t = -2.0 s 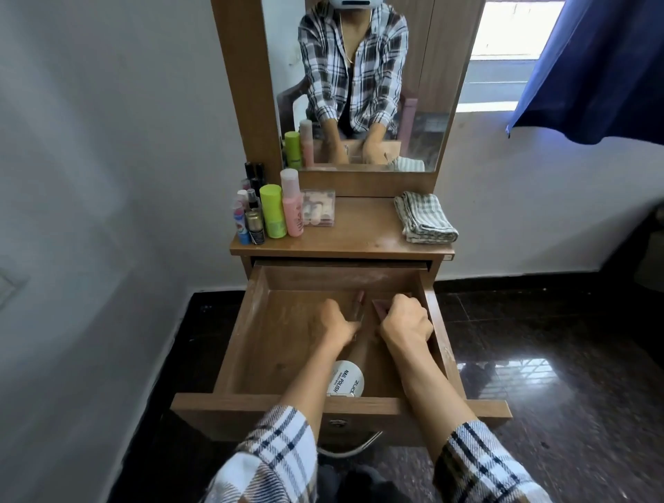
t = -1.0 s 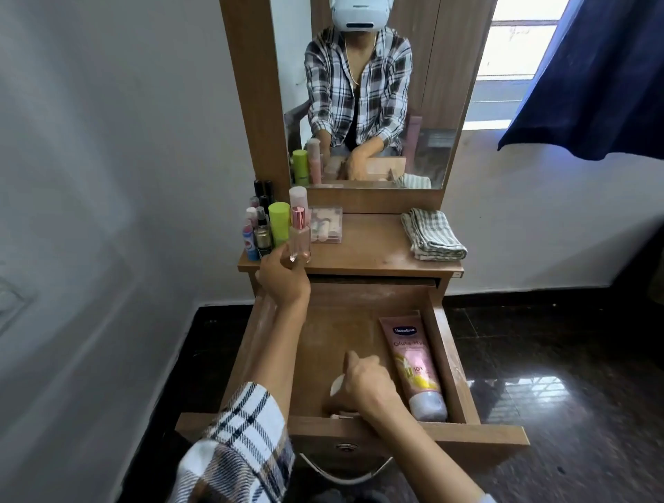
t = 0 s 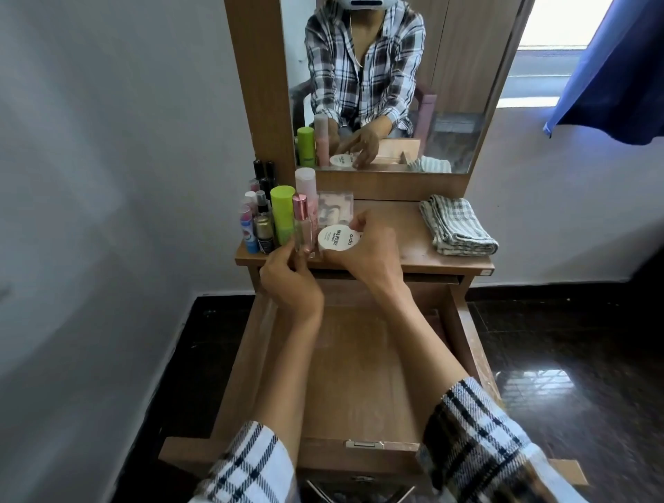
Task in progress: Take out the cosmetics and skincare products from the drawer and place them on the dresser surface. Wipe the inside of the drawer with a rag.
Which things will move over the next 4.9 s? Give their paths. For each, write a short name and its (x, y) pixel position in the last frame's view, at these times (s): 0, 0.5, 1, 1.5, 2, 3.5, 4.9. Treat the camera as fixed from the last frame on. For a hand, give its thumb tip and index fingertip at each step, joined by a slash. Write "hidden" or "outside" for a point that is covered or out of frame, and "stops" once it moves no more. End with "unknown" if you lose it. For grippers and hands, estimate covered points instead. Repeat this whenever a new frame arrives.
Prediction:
pink Vaseline lotion tube: (448, 401) (448, 401) (445, 389) (427, 373) (428, 253) (395, 228) (388, 229)
checkered cloth rag: (456, 225) (456, 225) (456, 225) (456, 225) (456, 225) (456, 225) (476, 243)
left hand: (297, 250)/(287, 236) (307, 267)/(294, 253) (426, 376)/(420, 381) (417, 382)/(413, 397) (411, 250)/(388, 236) (402, 241)/(381, 205) (466, 219)/(474, 236)
right hand: (320, 250)/(350, 229) (381, 267)/(418, 245) (441, 369)/(448, 357) (407, 400)/(429, 401) (408, 312)/(426, 261) (429, 245)/(450, 203) (488, 230)/(486, 245)

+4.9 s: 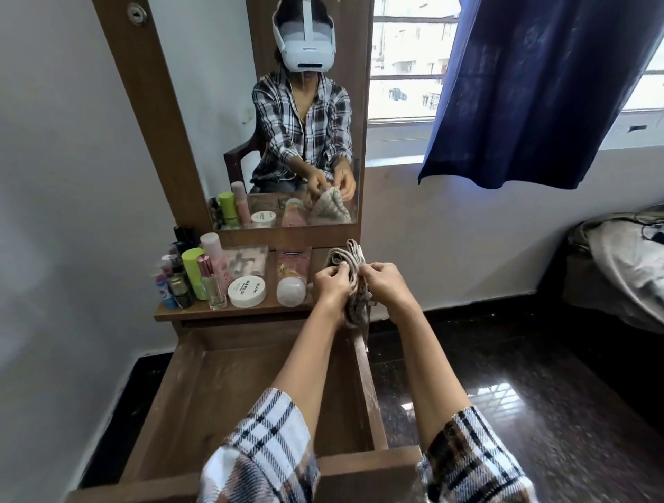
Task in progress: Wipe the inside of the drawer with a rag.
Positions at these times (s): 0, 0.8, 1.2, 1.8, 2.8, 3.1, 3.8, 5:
checkered cloth rag: (354, 280) (336, 366) (276, 402) (224, 418) (228, 339) (195, 336) (293, 353) (257, 323)
left hand: (345, 262)/(355, 274) (311, 341)/(294, 333) (230, 407)/(227, 389) (216, 375)/(221, 378) (173, 423)/(173, 409) (182, 429)/(184, 429) (177, 433)/(185, 441) (182, 429)/(175, 394)
right hand: (360, 269)/(358, 281) (389, 314)/(344, 331) (300, 389)/(312, 361) (241, 404)/(233, 364) (214, 354)/(245, 324) (179, 348)/(173, 332) (253, 333)/(260, 317) (237, 331)/(235, 318)

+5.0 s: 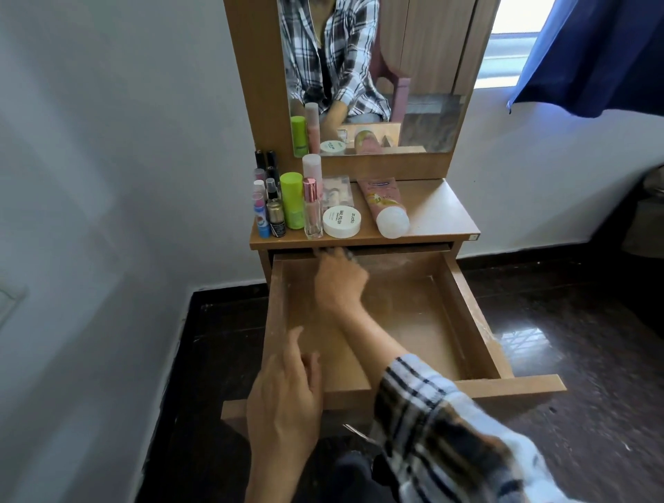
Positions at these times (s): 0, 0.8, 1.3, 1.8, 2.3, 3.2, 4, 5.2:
checkered cloth rag: (348, 255) hidden hidden hidden (458, 295) (477, 318) (482, 328) (456, 280)
left hand: (320, 347)/(303, 316) (315, 353)/(299, 333) (315, 355)/(301, 335) (315, 353)/(303, 338) (310, 349)/(301, 336) (367, 406)/(337, 388) (363, 404)/(334, 390) (360, 401)/(335, 390)
right hand: (332, 261)/(324, 250) (409, 255)/(392, 240) (380, 260)/(375, 255) (425, 257)/(421, 257) (459, 270)/(463, 260) (486, 295)/(476, 284) (473, 298)/(472, 298) (461, 255)/(446, 246)

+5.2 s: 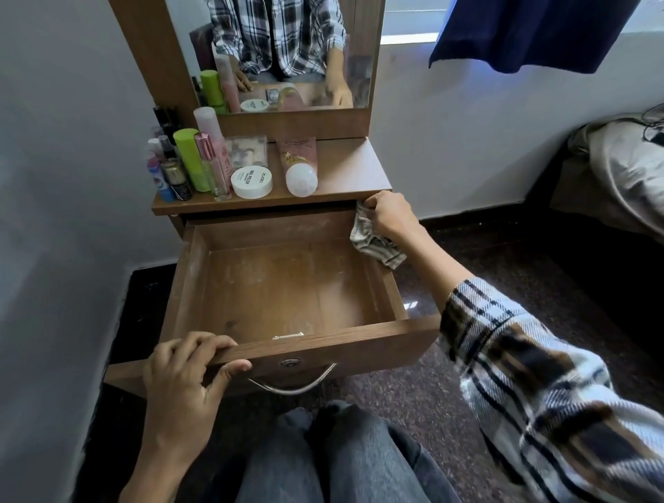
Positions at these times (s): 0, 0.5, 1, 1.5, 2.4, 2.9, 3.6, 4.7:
checkered cloth rag: (371, 238) (393, 296) (367, 241) (389, 274) (349, 309) (325, 316) (315, 321) (256, 296)
left hand: (246, 353)/(235, 347) (246, 355)/(236, 348) (248, 353)/(236, 341) (247, 353)/(236, 349) (245, 354)/(236, 348) (208, 375)/(213, 346) (208, 374)/(216, 344) (185, 373)/(181, 338)
right hand: (374, 212)/(363, 205) (382, 289)/(387, 302) (365, 223)/(362, 216) (368, 258)/(368, 242) (376, 317)/(349, 320) (348, 325)/(322, 333) (332, 323)/(312, 337) (265, 287)/(230, 293)

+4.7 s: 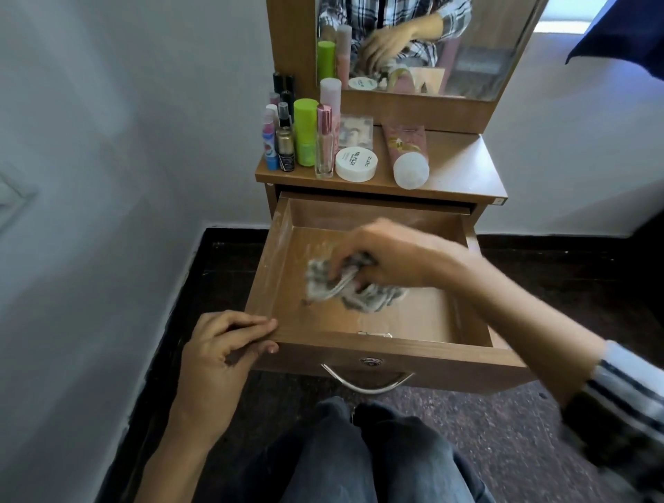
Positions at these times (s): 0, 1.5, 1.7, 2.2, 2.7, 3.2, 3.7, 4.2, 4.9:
checkered cloth rag: (350, 284) (318, 320) (306, 317) (435, 331) (354, 305) (232, 298) (276, 238) (244, 306) (250, 299)
left hand: (275, 346)/(276, 310) (273, 347)/(278, 314) (274, 347)/(279, 316) (276, 348)/(281, 316) (278, 340)/(278, 307) (259, 332)/(251, 317) (261, 331)/(252, 323) stops
right hand: (360, 277)/(325, 275) (314, 325)/(298, 329) (304, 323)/(284, 324) (447, 344)/(428, 348) (369, 304)/(345, 305) (249, 305)/(231, 304) (272, 232)/(261, 229) (251, 316)/(234, 319) (254, 299)/(241, 295)

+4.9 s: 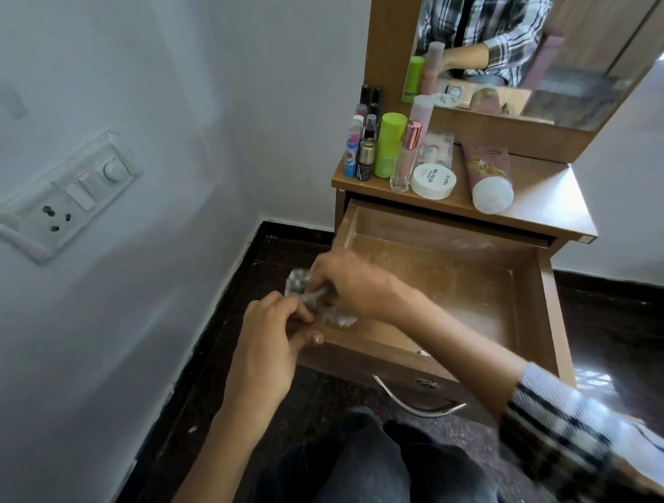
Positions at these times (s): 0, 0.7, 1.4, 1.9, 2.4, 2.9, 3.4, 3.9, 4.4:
checkered cloth rag: (314, 299) (344, 218) (330, 241) (422, 224) (394, 222) (396, 216) (432, 223) (428, 240) (420, 222)
right hand: (319, 299)/(307, 293) (355, 218)/(343, 212) (345, 252)/(338, 240) (430, 239)/(411, 226) (378, 240)/(364, 230) (381, 231)/(368, 219) (442, 233)/(430, 231) (423, 259)/(408, 254) (423, 237)/(409, 218)

